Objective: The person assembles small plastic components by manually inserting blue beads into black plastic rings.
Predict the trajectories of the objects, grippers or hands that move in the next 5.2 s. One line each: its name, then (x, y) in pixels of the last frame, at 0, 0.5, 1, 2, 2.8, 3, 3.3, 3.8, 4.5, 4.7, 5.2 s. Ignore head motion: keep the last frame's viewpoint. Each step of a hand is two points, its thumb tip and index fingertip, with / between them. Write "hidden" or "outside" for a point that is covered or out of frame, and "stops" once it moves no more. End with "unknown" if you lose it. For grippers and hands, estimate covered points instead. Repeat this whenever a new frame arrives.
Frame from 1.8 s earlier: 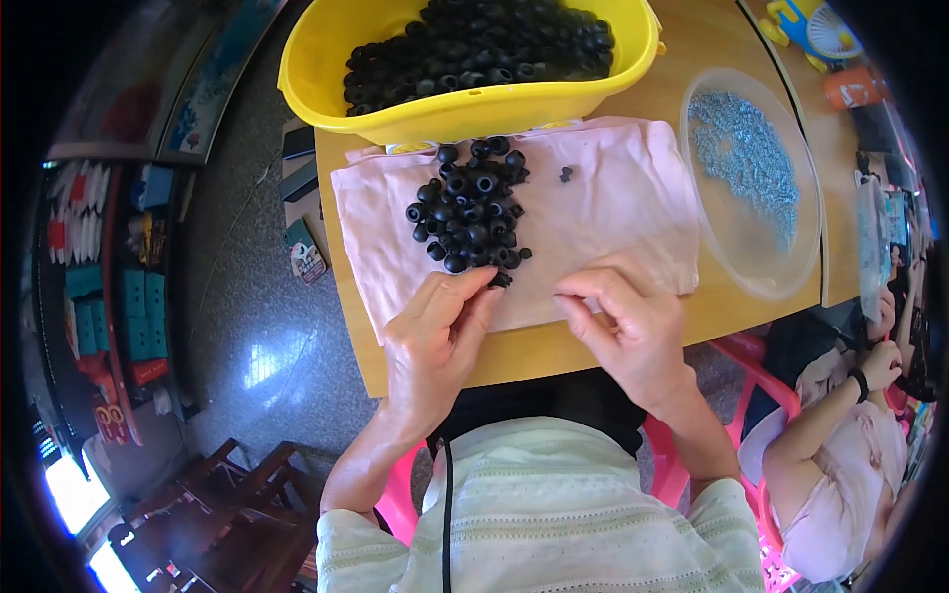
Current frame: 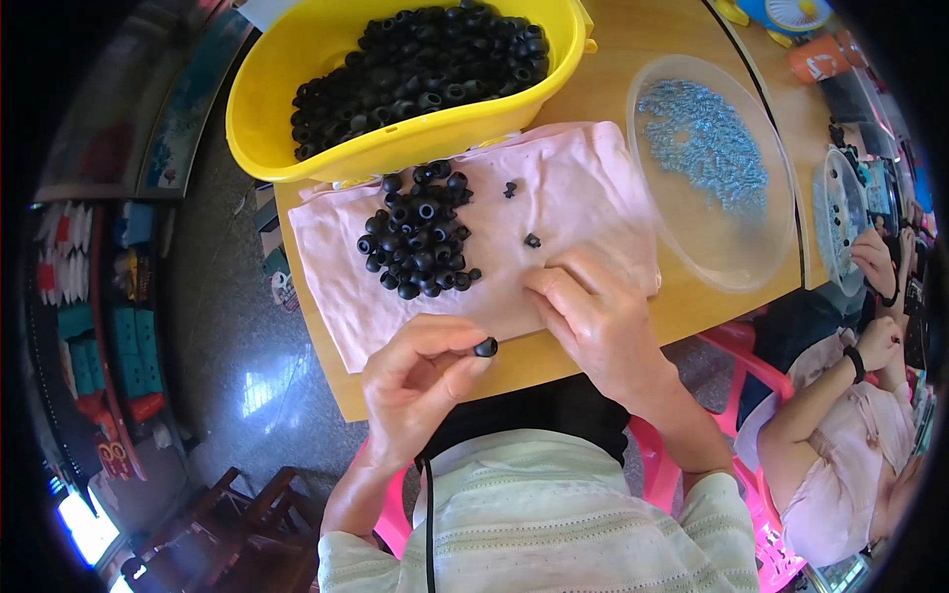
round black plastic shell: (486, 347) (505, 371) (482, 348) (518, 382) (520, 363) (526, 359) hidden hidden hidden hidden hidden
small black plastic plunger: (532, 240) (532, 240) (532, 240) (543, 376) (530, 346) hidden hidden hidden hidden hidden hidden
small bluish metal spring: hidden (518, 373) (488, 347) hidden hidden hidden hidden hidden hidden hidden hidden
left hand: (482, 364)/(477, 337) (494, 381)/(492, 349) (474, 360)/(474, 331) (506, 394)/(505, 363) (508, 372)/(509, 354) (511, 369)/(513, 351) (514, 361)/(510, 346) unknown
right hand: (540, 295)/(537, 284) (533, 382)/(527, 366) (530, 337)/(510, 304) (551, 389)/(547, 362) (532, 378)/(531, 346) (532, 366)/(530, 342) (530, 361)/(528, 339) (532, 332)/(522, 295) (405, 272)/(384, 212) (443, 272)/(430, 216) (532, 270)/(514, 231)

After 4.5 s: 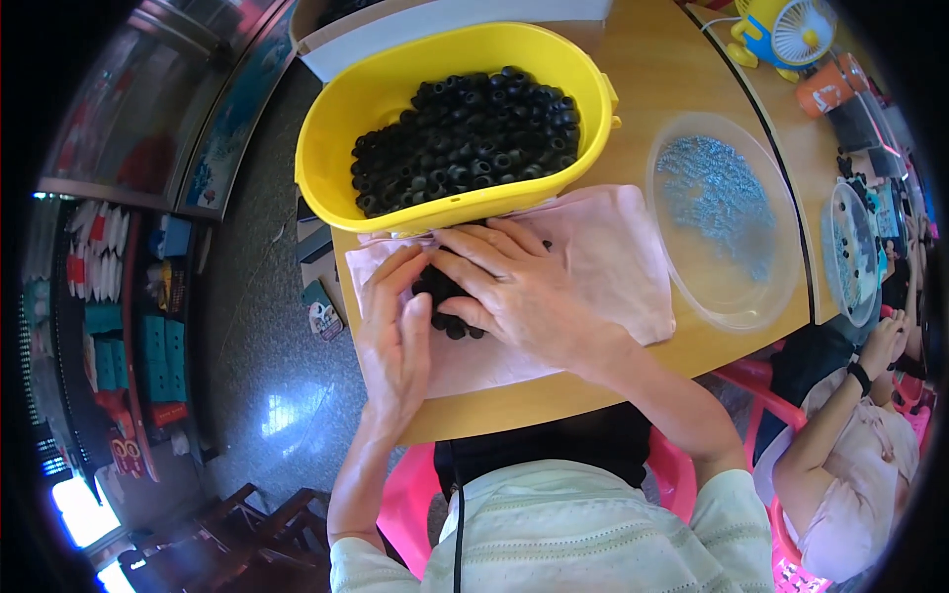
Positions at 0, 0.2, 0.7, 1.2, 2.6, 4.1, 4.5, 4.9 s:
round black plastic shell: hidden hidden hidden (564, 306) (566, 361) (580, 369) (587, 373) (590, 371)
left hand: (425, 297)/(420, 261) (448, 292)/(431, 251) (494, 313)/(459, 244) (512, 323)/(482, 255) (564, 380)/(567, 350) (573, 389)/(576, 358) (580, 388)/(588, 364) (582, 386)/(587, 360)
right hand: (456, 311)/(441, 258) (489, 313)/(480, 264) (564, 313)/(550, 280) (579, 323)/(585, 306) (715, 259)/(717, 247) (603, 386)/(599, 373) (585, 262)/(588, 253) (570, 248)/(569, 238)

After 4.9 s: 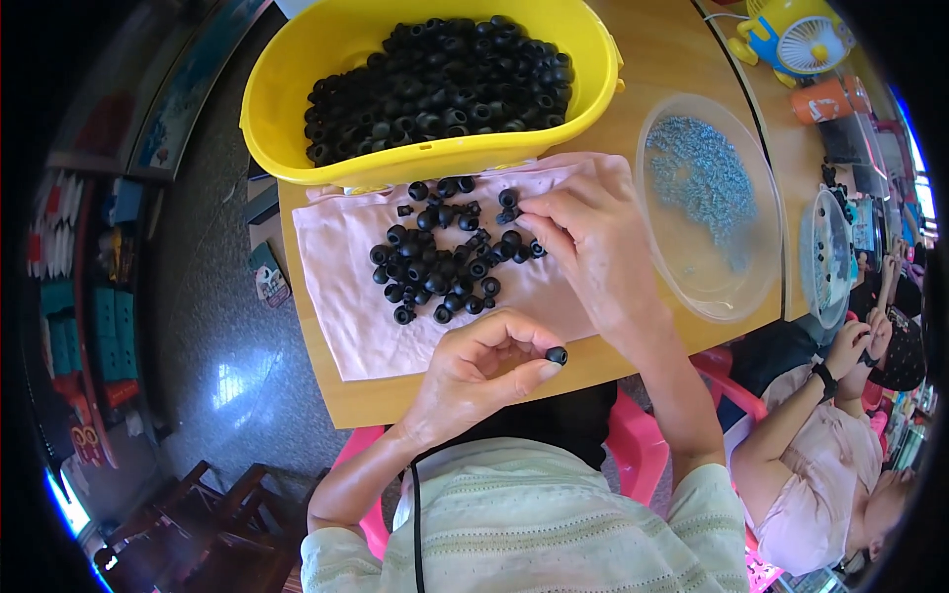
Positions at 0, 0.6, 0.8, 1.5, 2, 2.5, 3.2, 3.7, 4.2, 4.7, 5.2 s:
round black plastic shell: (556, 356) (546, 349) (552, 356) (555, 364) (554, 352) (569, 353) (433, 145) hidden hidden hidden hidden
small black plastic plunger: (516, 213) (580, 344) (577, 356) (573, 366) (569, 350) hidden hidden hidden hidden hidden hidden
round black plastic shell: (537, 248) (537, 248) (537, 248) (537, 248) (537, 248) (537, 248) (537, 248) (537, 248) (542, 281) (533, 333) (526, 327)
left hand: (547, 372)/(553, 344) (539, 366)/(529, 335) (545, 373)/(534, 340) (542, 377)/(540, 356) (538, 368)/(530, 351) (554, 363)/(552, 344) (428, 151)/(412, 117) outside (485, 333)/(494, 301) (516, 351)/(523, 313) (500, 342)/(518, 312)
right hand: (541, 220)/(541, 209) (589, 341)/(592, 323) (582, 356)/(588, 339) (576, 368)/(581, 354) (571, 363)/(574, 339) (580, 364)/(593, 340) (551, 337)/(563, 274) (561, 281)/(560, 251) (547, 300)/(546, 268) (552, 335)/(539, 314) (550, 340)/(559, 330)

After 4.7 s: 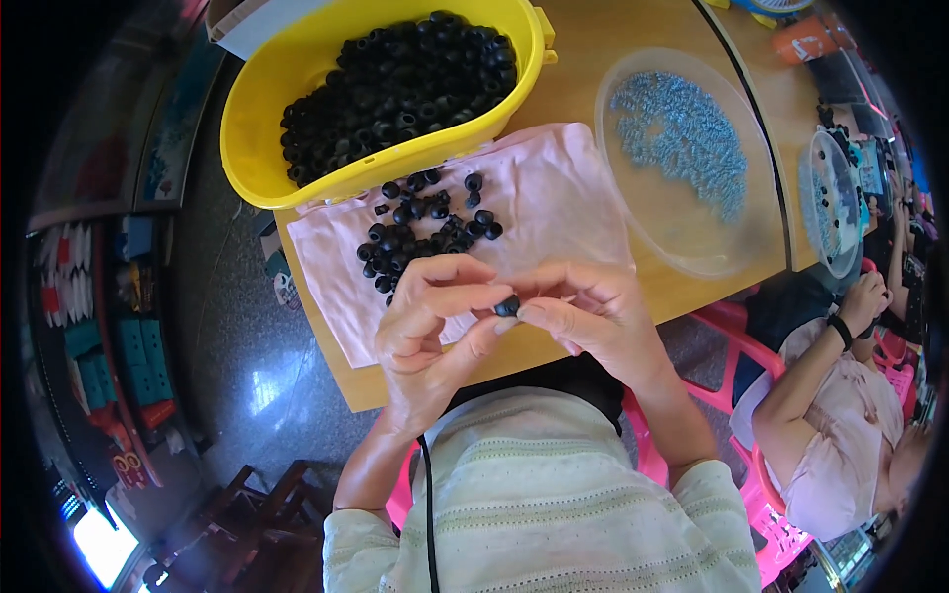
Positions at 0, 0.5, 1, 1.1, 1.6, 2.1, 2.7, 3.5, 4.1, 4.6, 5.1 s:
round black plastic shell: (507, 305) (502, 301) (440, 283) (437, 300) (494, 337) (519, 338) (537, 345) (509, 346) (501, 334) (507, 347) (510, 346)
small black plastic plunger: hidden hidden (513, 278) (508, 257) (500, 253) (500, 253) (500, 253) (498, 253) (529, 319) (519, 346) (520, 341)
small bluish metal spring: hidden hidden hidden hidden hidden hidden (549, 346) (516, 347) (506, 333) hidden hidden
left hand: (500, 323)/(498, 288) (487, 317)/(495, 287) (437, 304)/(439, 280) (432, 313)/(432, 289) (482, 350)/(486, 328) (511, 352)/(510, 327) (531, 362)/(535, 330) (507, 365)/(507, 335) (496, 352)/(489, 320) (502, 363)/(495, 332) (505, 361)/(501, 330)
right hand: (530, 305)/(517, 287) (533, 310)/(536, 300) (531, 297)/(539, 290) (526, 277)/(533, 271) (637, 253)/(643, 241) (674, 238)/(679, 230) (562, 362)/(559, 343) (517, 267)/(507, 249) (547, 320)/(542, 297) (538, 346)/(523, 327) (535, 350)/(522, 329)

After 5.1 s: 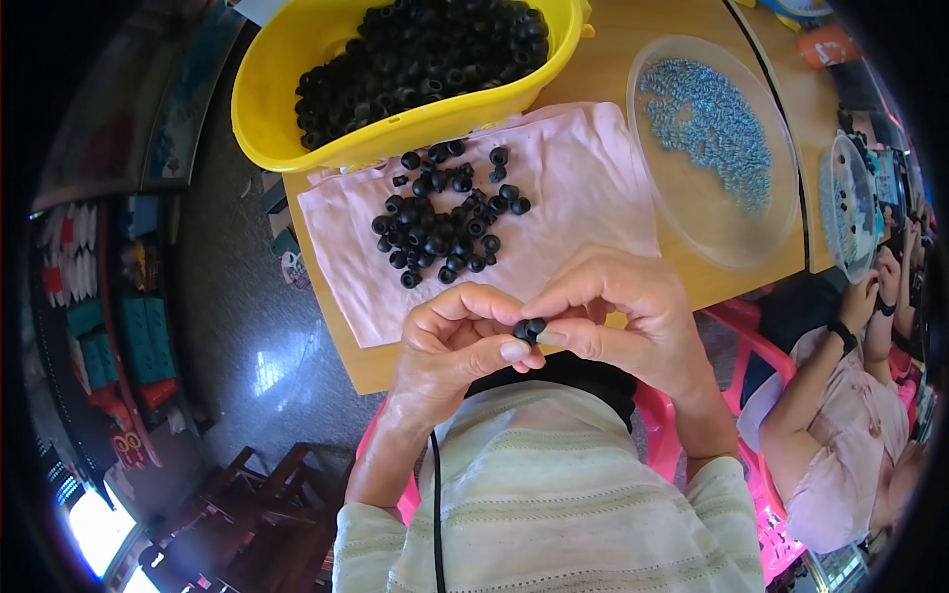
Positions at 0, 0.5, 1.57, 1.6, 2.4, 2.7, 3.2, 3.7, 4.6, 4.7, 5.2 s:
round black plastic shell: (498, 156) (498, 156) (519, 168) (519, 175) (539, 318) (549, 326) (551, 322) (536, 314) (531, 306) (527, 309) (520, 318)
small bluish metal spring: hidden hidden hidden hidden hidden hidden hidden (697, 186) (558, 306) (548, 309) hidden
left hand: (517, 347)/(515, 313) (511, 337)/(508, 316) outside (323, 31)/outside (532, 336)/(529, 305) (541, 343)/(540, 317) (545, 340)/(542, 313) (533, 334)/(527, 306) (522, 326)/(520, 295) (520, 329)/(518, 296) (513, 336)/(512, 305)
right hand: (551, 336)/(538, 312) (540, 329)/(535, 309) (531, 189)/(527, 160) (533, 200)/(530, 170) (652, 220)/(654, 202) (677, 166)/(684, 152) (702, 183)/(708, 173) (710, 197)/(713, 187) (577, 317)/(588, 297) (566, 323)/(573, 304) (553, 334)/(550, 315)

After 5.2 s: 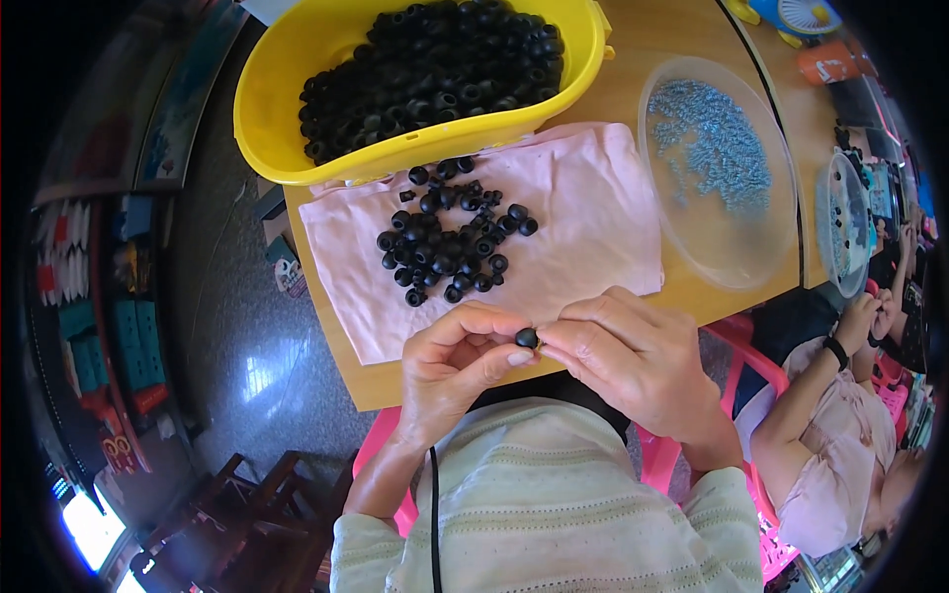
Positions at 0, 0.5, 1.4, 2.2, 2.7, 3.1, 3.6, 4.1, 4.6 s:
round black plastic shell: (526, 338) (530, 363) (522, 359) (537, 360) (529, 335) (531, 351) (530, 358) (543, 360) (505, 338)
small black plastic plunger: hidden hidden (496, 195) (561, 243) (564, 327) (549, 353) (541, 352) hidden hidden
left hand: (518, 355)/(517, 325) (523, 382)/(531, 354) (516, 378)/(519, 345) (530, 378)/(533, 349) (520, 350)/(515, 325) (521, 366)/(518, 340) (522, 372)/(510, 347) (526, 369)/(524, 351) (501, 353)/(491, 329)
right hand: (558, 354)/(558, 336) (545, 371)/(549, 351) (515, 198)/(508, 177) (577, 253)/(583, 237) (576, 327)/(575, 308) (561, 357)/(557, 340) (556, 367)/(553, 346) (550, 368)/(554, 347) (542, 354)/(534, 318)

